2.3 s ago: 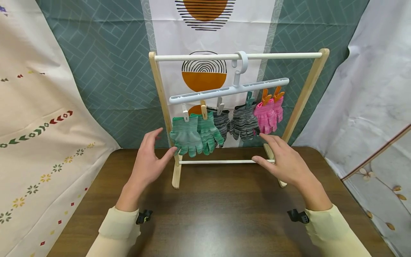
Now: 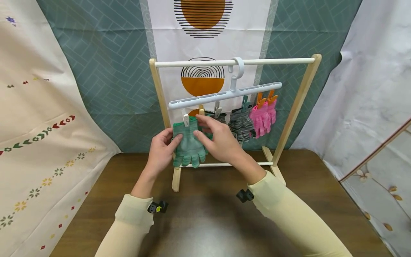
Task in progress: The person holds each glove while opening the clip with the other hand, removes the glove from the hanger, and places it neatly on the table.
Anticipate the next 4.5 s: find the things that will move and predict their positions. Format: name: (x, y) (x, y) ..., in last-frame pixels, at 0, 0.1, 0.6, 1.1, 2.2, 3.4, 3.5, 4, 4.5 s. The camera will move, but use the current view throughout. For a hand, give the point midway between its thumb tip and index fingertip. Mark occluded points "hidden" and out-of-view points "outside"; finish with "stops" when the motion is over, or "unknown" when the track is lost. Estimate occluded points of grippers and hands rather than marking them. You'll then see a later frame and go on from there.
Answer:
light green knit glove: (188, 143) (189, 144) (190, 146) (190, 148) (187, 148) (180, 154) (179, 154) (175, 154) (173, 156)
left hand: (181, 133) (180, 133) (183, 134) (182, 136) (179, 138) (171, 145) (171, 145) (166, 146) (164, 146)
right hand: (193, 125) (191, 123) (186, 117) (181, 116) (180, 117) (181, 116) (181, 116) (181, 116) (184, 114)

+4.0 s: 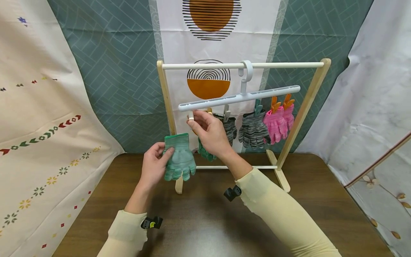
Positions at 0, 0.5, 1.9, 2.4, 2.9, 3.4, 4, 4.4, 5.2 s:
light green knit glove: (179, 156) (178, 158) (163, 156) (154, 156) (147, 161) (141, 164) (139, 169) (139, 171) (141, 175)
left hand: (171, 148) (168, 147) (147, 146) (140, 149) (132, 149) (128, 151) (129, 155) (129, 159) (128, 163)
right hand: (187, 117) (190, 116) (206, 135) (214, 144) (225, 151) (235, 157) (241, 164) (242, 167) (245, 169)

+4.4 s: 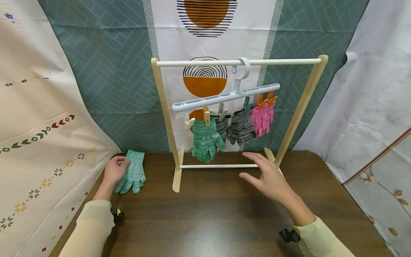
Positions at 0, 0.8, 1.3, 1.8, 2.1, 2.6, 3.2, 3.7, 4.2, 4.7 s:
light green knit glove: (132, 172) (134, 176) (134, 177) (128, 181) stops
left hand: (125, 159) (124, 163) (123, 164) (125, 158) (131, 151) (145, 145) (162, 141) (179, 140) (191, 136) (199, 136)
right hand: (240, 165) (242, 167) (241, 166) (240, 164) (240, 161) (239, 158) (237, 154) (231, 148) (221, 141) (214, 133)

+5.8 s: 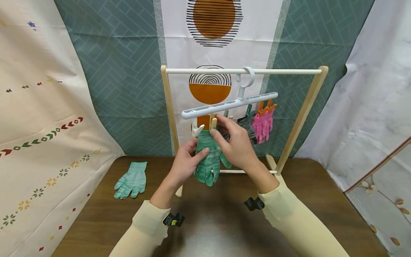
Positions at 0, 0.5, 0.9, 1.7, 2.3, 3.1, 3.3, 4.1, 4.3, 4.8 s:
green knit glove: (209, 157) (210, 158) (210, 157) (209, 158) (208, 159) (203, 164) (200, 165) (192, 167) (189, 167) (184, 168)
beige clip: (213, 124) (214, 126) (214, 126) (212, 127) (212, 127) (211, 125) (211, 124) (210, 123) (208, 122) (205, 112)
left hand: (207, 146) (208, 147) (206, 146) (203, 149) (202, 151) (195, 157) (193, 158) (184, 161) (182, 161) (177, 161)

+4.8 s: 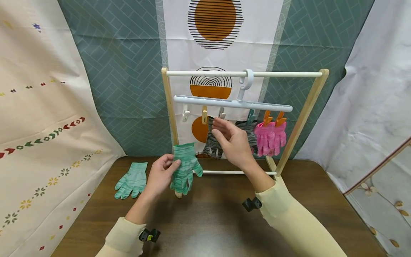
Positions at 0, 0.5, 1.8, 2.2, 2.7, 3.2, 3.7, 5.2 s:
green knit glove: (184, 168) (188, 166) (176, 163) (175, 165) (171, 169) (169, 172) (169, 175) (170, 175)
left hand: (177, 161) (170, 160) (156, 160) (157, 161) (159, 162) (158, 166) (156, 168) (156, 163)
right hand: (211, 125) (215, 133) (232, 153) (239, 157) (240, 164) (240, 168) (242, 171) (246, 165)

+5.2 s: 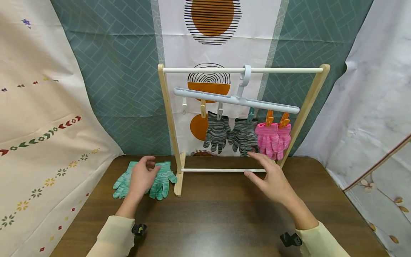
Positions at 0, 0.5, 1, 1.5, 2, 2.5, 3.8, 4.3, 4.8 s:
gray striped glove: (217, 132) (217, 132) (217, 132) (217, 132) (217, 132) (217, 132) (217, 142) stops
left hand: (154, 162) (166, 158) (180, 153) (193, 146) (201, 134) (210, 126) (213, 135) stops
right hand: (245, 164) (245, 158) (242, 150) (238, 143) (234, 137) (229, 130) (220, 112) (218, 113) (216, 114)

